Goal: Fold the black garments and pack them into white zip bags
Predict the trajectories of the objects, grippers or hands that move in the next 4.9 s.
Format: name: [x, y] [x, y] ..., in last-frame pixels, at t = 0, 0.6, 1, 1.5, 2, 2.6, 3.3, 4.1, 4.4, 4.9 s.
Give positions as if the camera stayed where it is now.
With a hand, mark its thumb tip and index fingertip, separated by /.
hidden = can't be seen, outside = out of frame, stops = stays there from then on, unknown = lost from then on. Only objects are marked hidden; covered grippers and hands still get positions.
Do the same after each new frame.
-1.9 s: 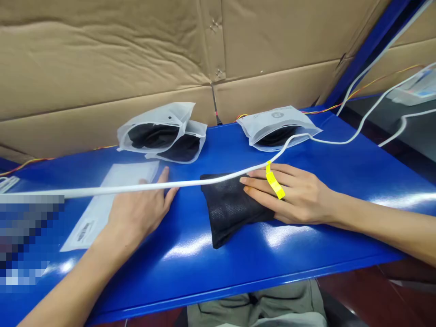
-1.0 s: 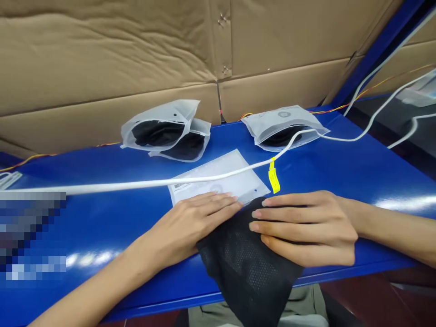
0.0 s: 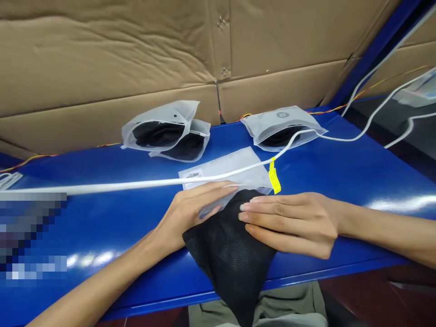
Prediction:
black garment with orange logo: [233, 253] [233, 235] [238, 231] [250, 212] [251, 211] [258, 217] [261, 213] [254, 212] [261, 208] [249, 204]
white translucent zip bag: [225, 177] [224, 166] [228, 165] [235, 165] [229, 166] [225, 169] [229, 171] [228, 174] [237, 181] [233, 183]
left hand: [223, 205]/[240, 192] [226, 206]/[242, 180] [206, 209]/[228, 189] [211, 205]/[228, 200] [215, 206]/[241, 194] [216, 206]/[228, 198] [221, 207]/[249, 186] [220, 210]/[252, 191] [230, 225]/[265, 209] [228, 220]/[261, 206]
right hand: [264, 235]/[249, 232] [265, 204]/[243, 201] [267, 200]/[243, 198] [277, 182]/[253, 177] [271, 191]/[244, 187] [266, 192]/[239, 195] [262, 183]/[246, 176] [268, 192]/[238, 201] [268, 186]/[243, 180] [270, 192]/[244, 186]

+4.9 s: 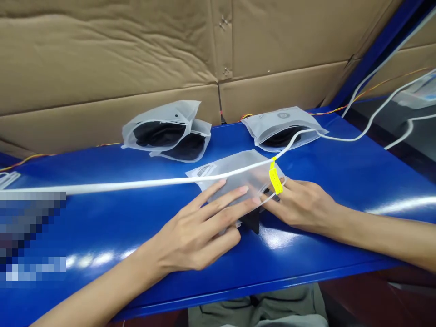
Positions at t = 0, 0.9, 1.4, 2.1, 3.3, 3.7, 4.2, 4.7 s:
black garment with orange logo: [251, 204] [250, 202] [242, 197] [235, 193] [258, 183] [278, 133] [288, 114] [293, 116]
white translucent zip bag: [235, 183] [244, 193] [239, 190] [233, 193] [258, 181] [278, 127] [288, 110] [293, 107]
left hand: [229, 221]/[264, 207] [244, 230]/[280, 216] [226, 208]/[247, 192] [227, 218]/[243, 212] [218, 194]/[214, 153] [223, 202]/[224, 170] [223, 203]/[226, 173] [222, 204]/[227, 174]
right hand: [272, 193]/[245, 187] [264, 197]/[255, 201] [258, 214]/[241, 206] [259, 211]/[253, 208] [285, 182]/[267, 188] [296, 139]/[275, 123] [287, 137]/[287, 104] [260, 199]/[242, 183]

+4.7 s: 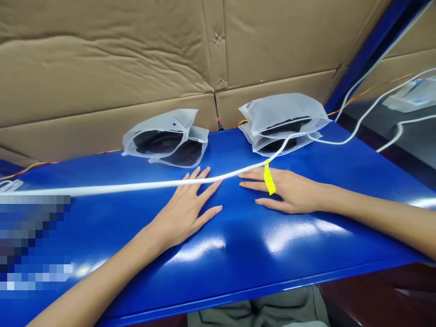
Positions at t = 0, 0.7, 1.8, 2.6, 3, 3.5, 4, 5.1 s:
black garment with orange logo: [285, 123] [285, 123] [291, 103] [283, 113] [280, 113] [271, 114] [273, 126] [232, 192]
white translucent zip bag: [285, 114] [285, 114] [287, 104] [281, 109] [278, 108] [269, 112] [273, 120] [232, 188]
left hand: [219, 208]/[223, 179] [219, 208]/[222, 180] [220, 208]/[222, 179] [220, 209]/[222, 180] [220, 209]/[222, 180] [219, 209]/[223, 181] [220, 208]/[222, 181] [222, 221]/[224, 177]
right hand: [256, 202]/[238, 187] [257, 202]/[240, 190] [276, 152]/[266, 129] [287, 137]/[283, 137] [290, 132]/[289, 115] [295, 123]/[298, 116] [300, 127]/[301, 115] [270, 195]/[256, 185]

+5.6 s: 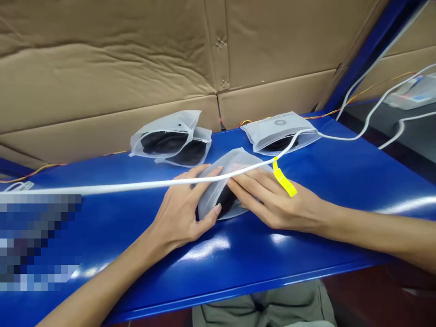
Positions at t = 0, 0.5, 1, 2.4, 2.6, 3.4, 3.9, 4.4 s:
black garment with orange logo: [228, 195] [238, 213] hidden [262, 228] [261, 223] [247, 200] [249, 192] [242, 200]
white translucent zip bag: [232, 182] [234, 205] [228, 223] [210, 205] [201, 206] [160, 206] [129, 206] [129, 206]
left hand: [219, 206]/[220, 170] [218, 186]/[222, 178] [218, 190]/[206, 208] [221, 210]/[227, 179] [220, 215]/[228, 184] unknown
right hand: [248, 196]/[230, 184] [252, 203]/[239, 203] unknown

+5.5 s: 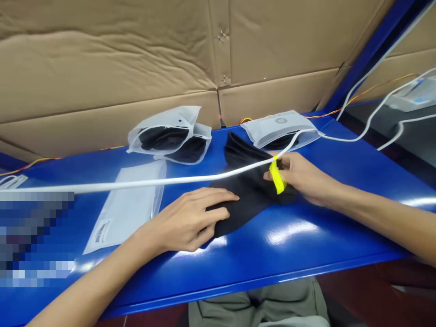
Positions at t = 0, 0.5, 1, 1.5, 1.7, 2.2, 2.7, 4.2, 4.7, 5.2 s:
black garment with orange logo: [244, 186] [250, 174] [241, 180] [237, 179] [236, 175] [233, 175] [238, 184] [254, 218] stops
left hand: [214, 217]/[230, 221] [204, 195]/[200, 196] [179, 190]/[182, 187] [182, 169]/[180, 169] [181, 163]/[178, 167] [191, 171]/[181, 170] unknown
right hand: [261, 177]/[261, 174] [280, 142]/[271, 153] [275, 161]/[270, 141] [276, 153]/[280, 138] [279, 149]/[282, 144] [282, 149]/[275, 147] [314, 177]/[304, 169] [266, 220]/[242, 185] [267, 219]/[243, 183] [264, 209]/[245, 182]

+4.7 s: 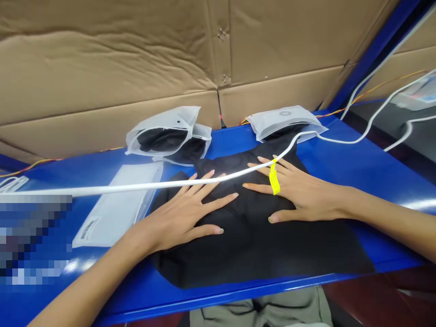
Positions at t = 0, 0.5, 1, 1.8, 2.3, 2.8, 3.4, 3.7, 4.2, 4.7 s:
black garment with orange logo: [255, 223] [255, 223] [255, 223] [250, 219] [250, 220] [251, 234] [247, 204] stops
left hand: [222, 232]/[237, 196] [224, 241]/[237, 196] [221, 238]/[236, 196] [216, 289]/[219, 256] [218, 259]/[188, 267] [206, 263]/[170, 256] [193, 177]/[194, 178] [192, 178]/[193, 182] [196, 181]/[198, 186] [204, 201]/[213, 181]
right hand: [268, 224]/[244, 186] [265, 213]/[245, 184] [266, 213]/[246, 182] [297, 298]/[294, 258] [292, 248]/[292, 253] [357, 255]/[308, 252] [284, 169]/[270, 161] [277, 164]/[269, 163] [277, 165]/[273, 164] [280, 163]/[277, 165]

